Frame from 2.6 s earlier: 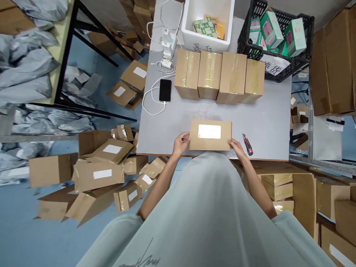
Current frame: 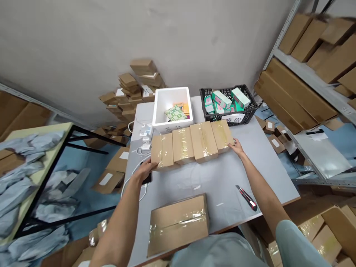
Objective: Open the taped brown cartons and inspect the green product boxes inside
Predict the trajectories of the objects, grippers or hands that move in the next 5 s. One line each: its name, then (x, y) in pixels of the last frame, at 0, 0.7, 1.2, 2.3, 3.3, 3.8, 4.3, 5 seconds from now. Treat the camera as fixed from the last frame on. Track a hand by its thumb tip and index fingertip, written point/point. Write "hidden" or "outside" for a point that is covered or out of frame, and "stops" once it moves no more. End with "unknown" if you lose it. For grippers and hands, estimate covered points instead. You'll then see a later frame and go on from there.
taped brown carton with white label: (178, 225) (178, 225) (178, 225) (194, 205) (208, 196) (209, 195) (208, 198) (204, 202)
brown carton with clear tape: (162, 151) (195, 150) (203, 143) stops
brown carton with yellowish tape: (183, 145) (213, 144) (220, 138) stops
larger taped brown carton: (204, 141) (232, 141) (238, 135) stops
brown carton with yellow tape stripe: (222, 135) (252, 136) (257, 131) (255, 128) stops
red and black utility knife: (248, 198) (248, 198) (248, 198) (226, 199) (185, 221) (175, 230) (200, 217) (235, 197)
left hand: (162, 160)/(160, 157) (196, 159)/(190, 156) (204, 154)/(197, 153) (167, 230)/(153, 212) (182, 236)/(175, 207) (182, 238)/(180, 209) (180, 240)/(180, 211) (187, 231)/(181, 209)

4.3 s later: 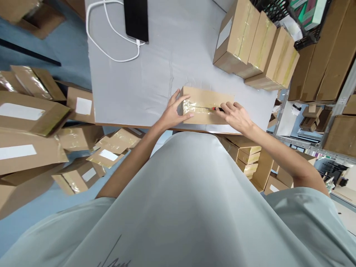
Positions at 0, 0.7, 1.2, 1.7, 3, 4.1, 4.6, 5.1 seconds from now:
taped brown carton with white label: (207, 106) (208, 108) (204, 108) (201, 109) (224, 110) (227, 110) stops
red and black utility knife: (218, 109) (242, 113) (235, 110) hidden (250, 112) (221, 118) (221, 115) (218, 119)
left hand: (194, 117)/(189, 97) (199, 114)/(189, 96) (195, 110)/(185, 95) (186, 98)/(173, 93) (210, 99)/(210, 92) (211, 100)/(212, 93) stops
right hand: (225, 111)/(216, 111) (246, 114)/(239, 114) (236, 112)/(232, 110) unknown

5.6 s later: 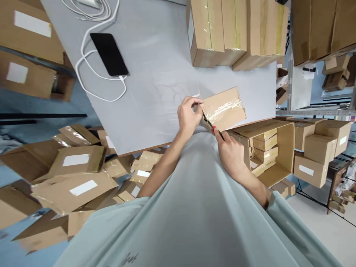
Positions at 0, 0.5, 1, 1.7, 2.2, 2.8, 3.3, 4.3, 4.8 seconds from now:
taped brown carton with white label: (224, 111) (224, 108) (219, 106) (219, 105) (217, 105) (219, 105) (219, 105) (216, 109) (199, 118)
red and black utility knife: (214, 128) (238, 126) (250, 114) (241, 106) (240, 104) (242, 109) (242, 108) (256, 107) (224, 99)
left hand: (199, 105)/(203, 102) (201, 101)/(202, 99) (236, 109)/(234, 101) (236, 109)/(232, 101) (237, 120)/(234, 99) (240, 120)/(235, 104) (239, 121)/(235, 105) (232, 118)/(224, 98) (177, 124)/(162, 117)
right hand: (221, 140)/(213, 127) (241, 134)/(237, 121) (251, 120)/(249, 109) (245, 114)/(240, 103) (242, 119)/(238, 104) (247, 123)/(243, 107) (247, 123)/(244, 108) (255, 112)/(253, 111) (223, 105)/(222, 108)

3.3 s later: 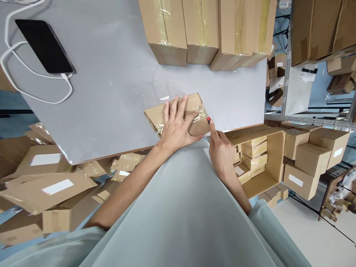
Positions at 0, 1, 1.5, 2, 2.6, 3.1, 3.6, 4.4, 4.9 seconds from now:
taped brown carton with white label: (177, 118) (171, 123) (159, 130) (183, 114) (179, 111) (176, 112) (179, 113) (176, 112) (171, 111)
red and black utility knife: (209, 121) (226, 120) (194, 108) (214, 107) (173, 118) (161, 120) (173, 120) (168, 116) (178, 113)
left hand: (205, 136)/(200, 117) (193, 134)/(185, 109) (120, 140)/(109, 129) (154, 114)/(157, 113) (155, 122)/(155, 123) (156, 123)/(155, 124) (157, 124)/(157, 125) (150, 121)/(146, 125) (144, 119)/(141, 125)
right hand: (215, 140)/(211, 122) (222, 129)/(225, 124) (189, 115)/(193, 117) (209, 114)/(213, 115) (174, 123)/(177, 117) (166, 121)/(171, 119) (182, 121)/(183, 120) (177, 118)/(179, 115) (191, 113)/(192, 114)

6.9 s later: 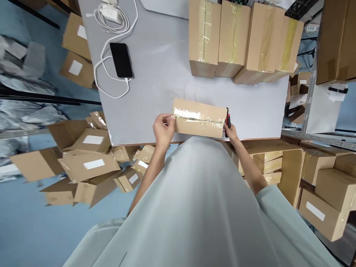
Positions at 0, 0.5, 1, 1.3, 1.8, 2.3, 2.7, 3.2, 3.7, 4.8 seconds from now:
taped brown carton with white label: (200, 119) (189, 118) (210, 120) (210, 121) (210, 121) (210, 121) (209, 121) (209, 121) (211, 123) (213, 123)
red and black utility knife: (228, 122) (224, 115) (229, 109) (233, 111) (202, 134) (200, 137) (198, 136) (198, 135) (196, 135) (231, 140)
left hand: (173, 117)/(171, 117) (156, 113)/(153, 112) (192, 120)/(190, 112) (191, 115)/(191, 109) (192, 115)/(191, 110) (191, 116)/(192, 111) (191, 117)/(191, 112) (191, 116)/(192, 112) (193, 120)/(194, 116) (194, 117)/(193, 109)
right hand: (221, 119)/(224, 124) (218, 117)/(219, 122) (232, 117)/(230, 110) (233, 120)/(232, 113) (203, 141)/(202, 127) (201, 145)/(202, 132) (200, 146)/(201, 132) (200, 146)/(202, 132) (200, 148)/(200, 133) (230, 147)/(236, 134)

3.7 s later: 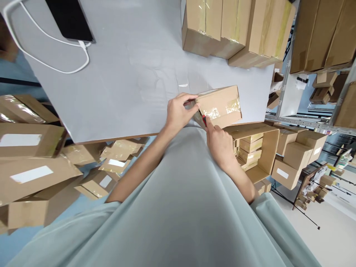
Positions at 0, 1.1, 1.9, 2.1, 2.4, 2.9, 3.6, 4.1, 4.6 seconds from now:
taped brown carton with white label: (219, 108) (220, 108) (208, 104) (206, 104) (207, 104) (204, 106) (207, 113) (207, 114) (206, 110)
red and black utility knife: (204, 120) (239, 124) (233, 106) (233, 106) (237, 115) (231, 114) (229, 125) (233, 132) (233, 112)
left hand: (200, 104)/(200, 100) (201, 101)/(197, 92) (216, 98)/(209, 79) (229, 97)/(226, 86) (226, 94)/(223, 88) (228, 94)/(224, 91) (232, 99)/(227, 97) (233, 100)/(228, 97) (193, 105)/(179, 93)
right hand: (211, 133)/(207, 118) (241, 129)/(242, 118) (227, 111)/(226, 116) (229, 112)/(225, 113) (235, 123)/(233, 110) (228, 129)/(228, 112) (226, 139)/(227, 120) (234, 146)/(235, 130) (233, 115)/(231, 114)

